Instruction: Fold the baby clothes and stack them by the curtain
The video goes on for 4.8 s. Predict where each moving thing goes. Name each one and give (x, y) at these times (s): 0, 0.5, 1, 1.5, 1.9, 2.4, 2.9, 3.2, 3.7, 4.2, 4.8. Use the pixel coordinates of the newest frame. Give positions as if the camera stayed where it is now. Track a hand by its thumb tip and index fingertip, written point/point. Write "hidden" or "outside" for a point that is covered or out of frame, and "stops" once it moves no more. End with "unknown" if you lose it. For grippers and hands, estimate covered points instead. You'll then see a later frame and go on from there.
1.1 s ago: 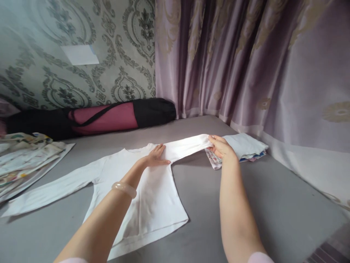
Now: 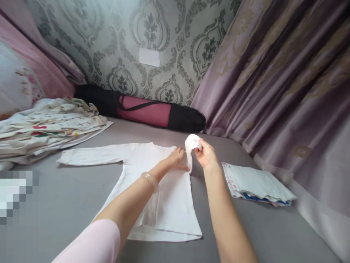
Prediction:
left hand: (187, 170)/(186, 150) (147, 143)/(154, 148) (154, 153)/(155, 147) (149, 148)/(149, 140) (159, 159)/(161, 152) (158, 158)/(153, 150) (142, 157)/(147, 147) (148, 151)/(147, 146) (147, 153)/(148, 151) (142, 155)/(147, 148) unknown
right hand: (196, 137)/(198, 139) (168, 140)/(166, 139) (195, 148)/(190, 146) (165, 160)/(168, 152) (161, 162)/(164, 153) (177, 161)/(182, 153) (177, 160)/(181, 154) (194, 153)/(193, 149) unknown

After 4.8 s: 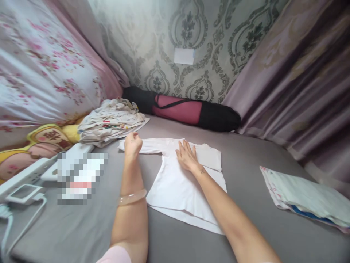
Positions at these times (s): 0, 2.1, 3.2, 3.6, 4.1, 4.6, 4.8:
right hand: (178, 151)/(180, 143) (208, 149)/(203, 150) (209, 156)/(205, 147) (211, 154)/(207, 147) (209, 156)/(208, 148) (210, 156)/(208, 149) (212, 156)/(210, 151)

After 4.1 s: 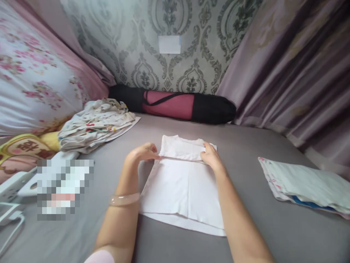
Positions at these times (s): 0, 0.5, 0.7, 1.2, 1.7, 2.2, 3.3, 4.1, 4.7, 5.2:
left hand: (161, 159)/(157, 155) (156, 161)/(156, 162) (152, 162)/(152, 163) (173, 147)/(175, 144) (175, 148)/(171, 141) (175, 148)/(170, 140) (137, 209)/(142, 187) (130, 206)/(136, 189) (181, 208)/(186, 191) (175, 217)/(173, 189)
right hand: (204, 152)/(203, 144) (205, 152)/(203, 144) (207, 152)/(205, 147) (178, 152)/(180, 144) (185, 156)/(189, 147) (197, 159)/(198, 150) outside/(242, 260) outside (203, 204)/(195, 191) (185, 212)/(181, 190)

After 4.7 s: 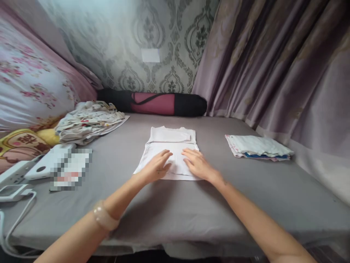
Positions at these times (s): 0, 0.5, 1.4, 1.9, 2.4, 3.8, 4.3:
left hand: (170, 163)/(173, 155) (166, 172)/(164, 159) (140, 178)/(146, 174) (138, 171)/(148, 171) (140, 165)/(147, 163) (155, 134)/(149, 132) (150, 146)/(145, 149)
right hand: (185, 159)/(180, 155) (174, 169)/(170, 159) (211, 179)/(203, 177) (211, 174)/(201, 173) (208, 167)/(199, 164) (198, 137)/(196, 137) (203, 149)/(203, 155)

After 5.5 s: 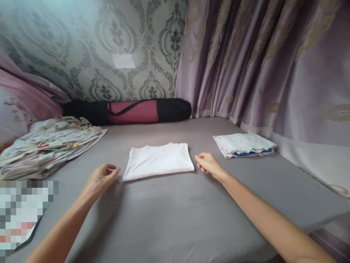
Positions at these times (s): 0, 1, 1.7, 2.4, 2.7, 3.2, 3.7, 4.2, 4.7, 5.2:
left hand: (123, 168)/(119, 171) (156, 157)/(153, 150) (154, 155)/(148, 149) (159, 158)/(156, 151) (157, 155)/(155, 148) (152, 155)/(148, 148) (145, 156)/(139, 150) (137, 157)/(136, 151) (144, 165)/(143, 158) (150, 167)/(149, 158)
right hand: (195, 157)/(196, 162) (162, 159)/(161, 152) (175, 150)/(174, 144) (171, 151)/(174, 145) (160, 155)/(161, 147) (163, 155)/(164, 146) (172, 149)/(175, 142) (163, 151)/(165, 142) (147, 168)/(147, 157) (166, 154)/(167, 146)

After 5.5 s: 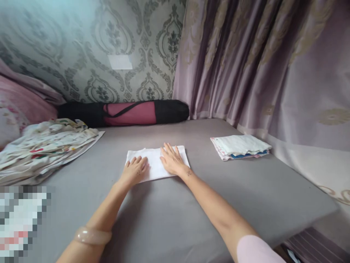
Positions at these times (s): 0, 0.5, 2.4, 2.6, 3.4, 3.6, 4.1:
right hand: (160, 158)/(160, 149) (165, 154)/(163, 146) (166, 154)/(167, 147) (166, 155)/(167, 147) (175, 147)/(173, 147) (175, 147)/(173, 146) (179, 142)/(177, 141)

